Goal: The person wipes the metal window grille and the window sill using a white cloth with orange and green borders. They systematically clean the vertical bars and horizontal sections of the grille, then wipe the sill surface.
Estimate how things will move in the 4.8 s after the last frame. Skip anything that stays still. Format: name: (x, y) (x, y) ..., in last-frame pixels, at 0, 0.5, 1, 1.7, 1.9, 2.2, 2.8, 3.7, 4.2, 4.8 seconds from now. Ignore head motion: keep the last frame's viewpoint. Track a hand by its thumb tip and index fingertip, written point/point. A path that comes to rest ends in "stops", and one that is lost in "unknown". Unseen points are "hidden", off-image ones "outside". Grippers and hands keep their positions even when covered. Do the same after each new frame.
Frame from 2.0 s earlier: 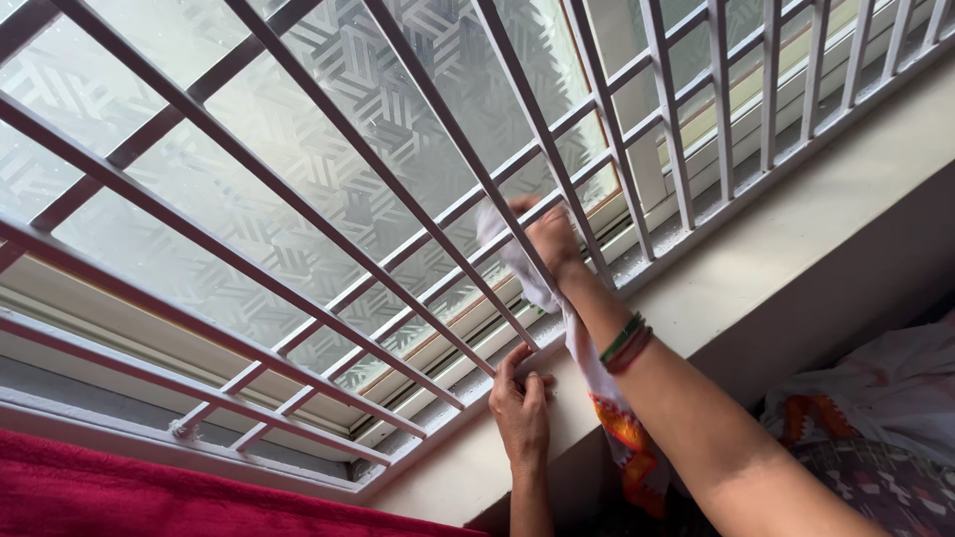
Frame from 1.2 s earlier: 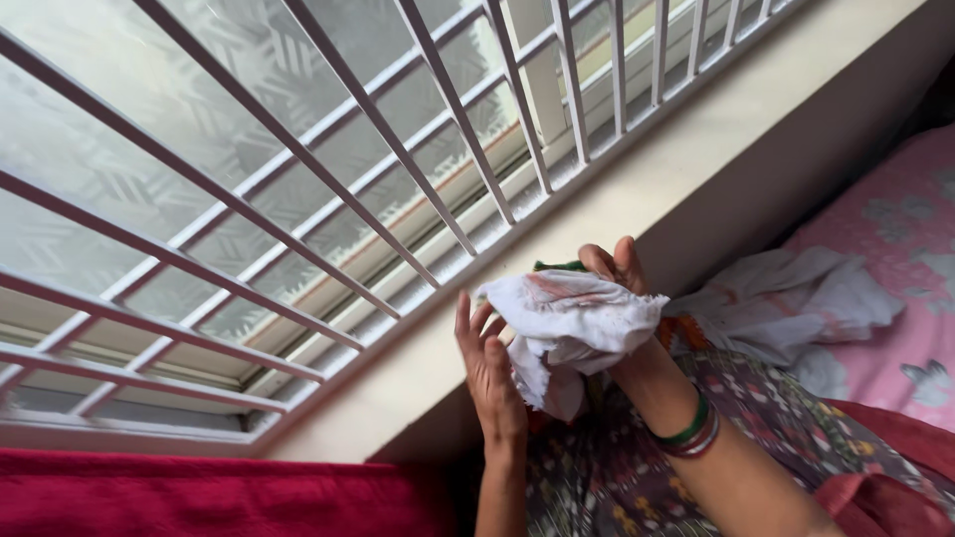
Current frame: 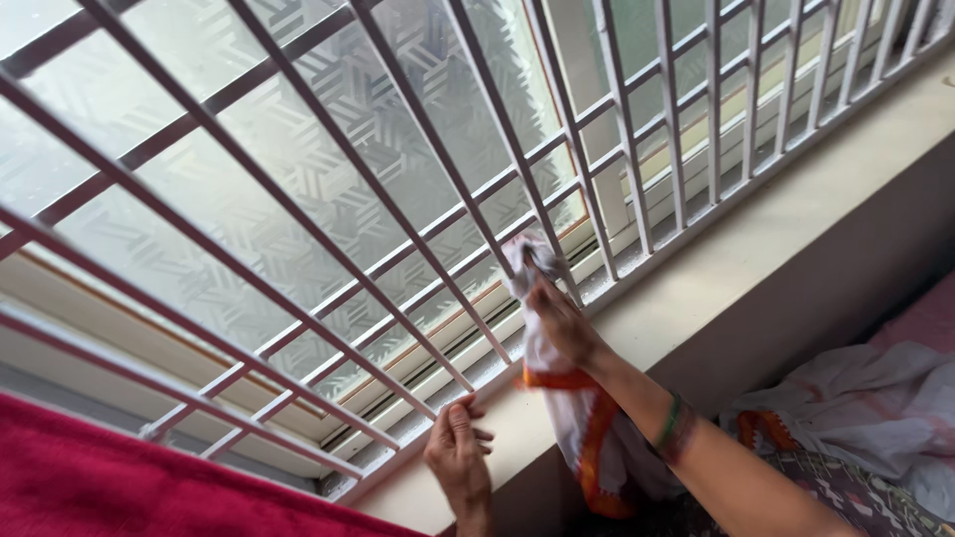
white cloth with orange and green borders: (560, 358) (594, 324) (610, 345) (587, 382) (580, 389) (605, 361) (611, 349) (628, 363) (610, 320) (636, 353)
left hand: (459, 404)/(476, 396) (474, 411)/(485, 408) (472, 413)/(484, 408) (480, 417)/(488, 412) (480, 419)/(488, 415) (475, 420)/(486, 416) (471, 420)/(482, 415) (465, 428)/(478, 423) stops
right hand: (535, 286)/(528, 263) (492, 204)/(518, 163) (533, 233)/(577, 216) (526, 258)/(525, 268) (514, 270)/(502, 302) (537, 248)/(523, 254) (533, 224)/(567, 219) (553, 222)/(593, 214) (498, 161)/(529, 113) (542, 230)/(581, 221)

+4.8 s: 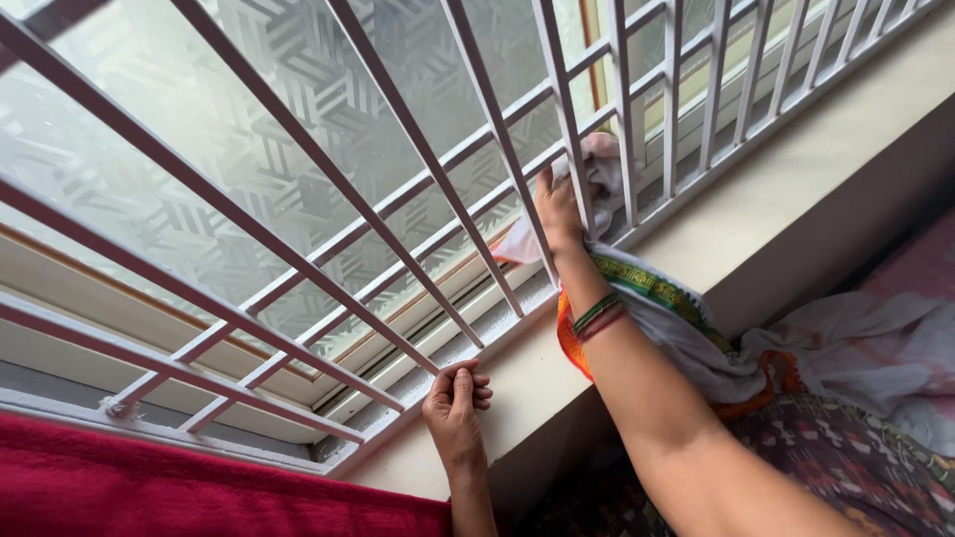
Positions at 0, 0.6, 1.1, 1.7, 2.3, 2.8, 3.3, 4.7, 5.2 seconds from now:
white cloth with orange and green borders: (642, 291) (636, 283) (596, 330) (597, 330) (589, 343) (619, 319) (602, 310) (603, 314) (621, 311)
left hand: (464, 368)/(477, 362) (459, 362)/(471, 358) (472, 363)/(484, 359) (459, 372)/(471, 367) (464, 371)/(476, 366) (455, 372)/(469, 367) (461, 374)/(472, 366) (445, 367)/(459, 361) (443, 370)/(456, 365)
right hand: (540, 161)/(582, 150) (542, 141)/(557, 152) (530, 197)/(506, 235) (535, 198)/(532, 186) (488, 205)/(456, 272) (538, 313)/(516, 281) (467, 228)/(439, 282) (385, 271)/(358, 337) (431, 259)/(402, 312)

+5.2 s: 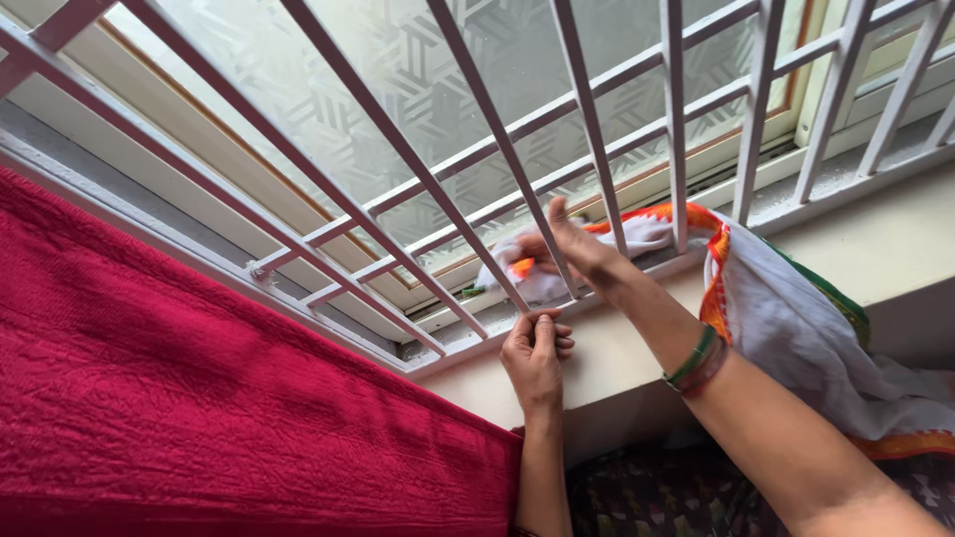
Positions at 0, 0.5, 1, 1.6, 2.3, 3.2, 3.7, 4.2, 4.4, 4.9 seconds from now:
white cloth with orange and green borders: (761, 306) (763, 306) (754, 270) (726, 255) (757, 273) (728, 278) (740, 275) (728, 281) (743, 284) (783, 282)
left hand: (545, 313)/(558, 312) (427, 353)/(435, 342) (438, 359)/(437, 348) (445, 353)/(439, 340) (448, 354)/(440, 339) (442, 357)/(429, 335) (436, 356)/(429, 337) (440, 361)/(435, 343) stops
right hand: (562, 200)/(514, 248) (571, 284)/(569, 267) (499, 260)/(492, 268) (461, 227)/(430, 267) (446, 251)/(433, 288) (531, 327)/(521, 300) (442, 289)/(431, 314) (437, 254)/(394, 289) (434, 270)/(389, 299) (451, 292)/(477, 255)

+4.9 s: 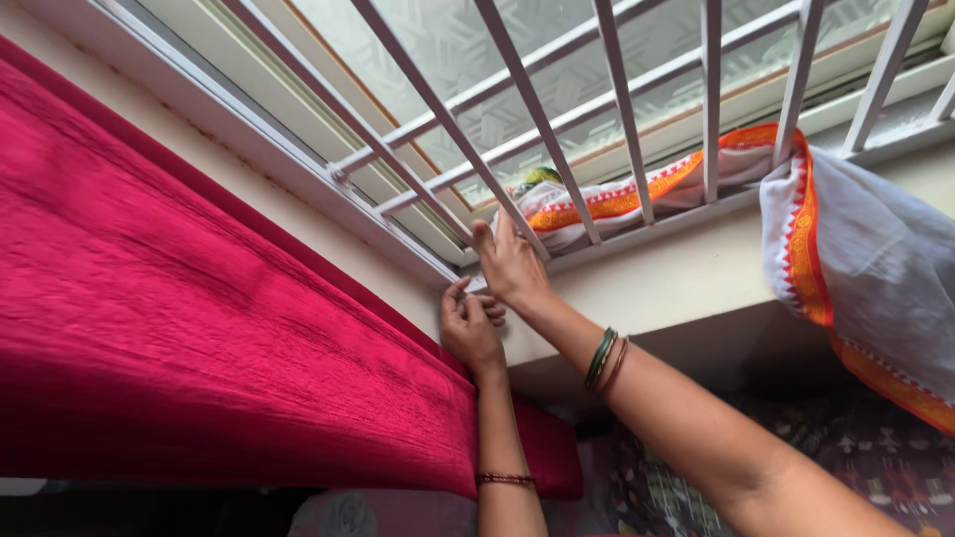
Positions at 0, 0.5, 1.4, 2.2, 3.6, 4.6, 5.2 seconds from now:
white cloth with orange and green borders: (813, 224) (792, 229) (785, 219) (810, 243) (798, 229) (827, 254) (798, 263)
left hand: (470, 295)/(469, 279) (464, 294)/(465, 285) (446, 243)/(494, 202) (509, 234)/(521, 223) (548, 236)/(554, 219) (503, 189)/(562, 193) (600, 235)/(581, 222)
right hand: (481, 227)/(511, 197) (465, 208)/(462, 259) (803, 278)/(783, 263) (556, 207)/(533, 184) (742, 306)/(724, 276) (612, 258)/(601, 222) (771, 232)/(757, 224)

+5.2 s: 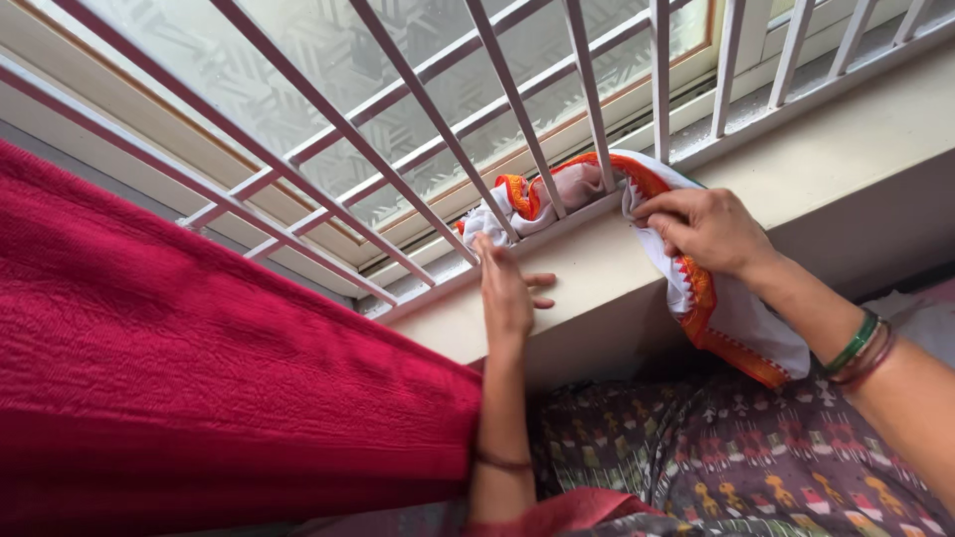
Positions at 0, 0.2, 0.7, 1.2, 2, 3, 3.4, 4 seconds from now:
white cloth with orange and green borders: (679, 246) (681, 243) (669, 231) (667, 245) (663, 249) (785, 288) (831, 305) outside
left hand: (493, 250)/(481, 234) (458, 217)/(478, 222) (446, 201)/(514, 199) (526, 222)/(526, 211) (542, 245)/(553, 225) (827, 390)/(839, 363) outside/(842, 478) (617, 275)/(557, 248)
right hand: (652, 219)/(640, 212) (644, 216)/(635, 205) (633, 227)/(632, 214) (649, 216)/(633, 215) (649, 209)/(631, 210) (890, 297)/(839, 288) (768, 297)/(742, 258) outside

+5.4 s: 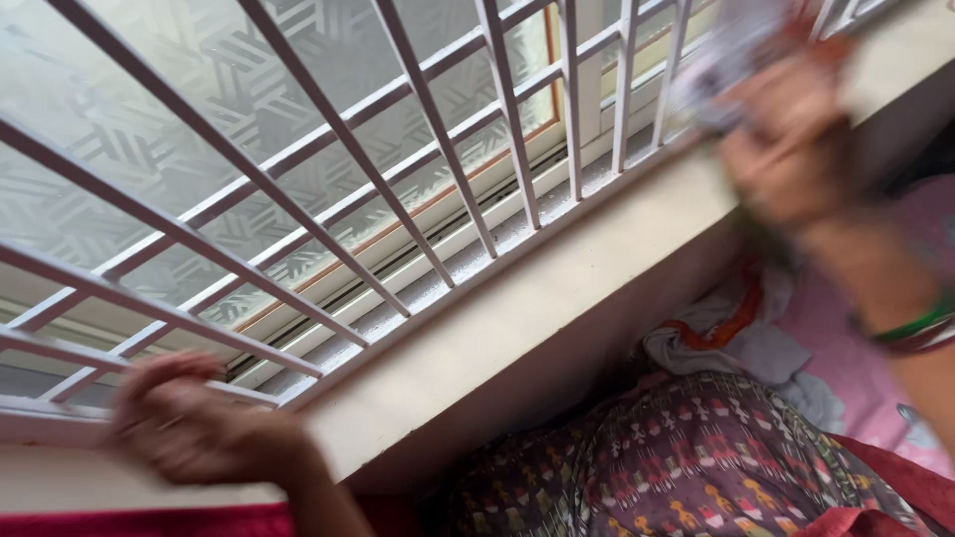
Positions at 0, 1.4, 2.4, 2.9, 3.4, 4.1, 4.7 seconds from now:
white cloth with orange and green borders: (746, 75) (623, 240) (659, 232) (594, 231) (723, 211) (530, 335) (298, 472)
left hand: (326, 340)/(319, 321) (508, 264)/(452, 222) (495, 319)/(495, 312) (445, 340)/(453, 336) (434, 337)/(443, 331) (240, 474)/(260, 470) outside
right hand: (728, 148)/(721, 121) (542, 242)/(504, 215) (542, 219)/(549, 184) (518, 248)/(514, 246) (735, 181)/(713, 146) (524, 317)/(488, 287) (306, 536)/(294, 528)

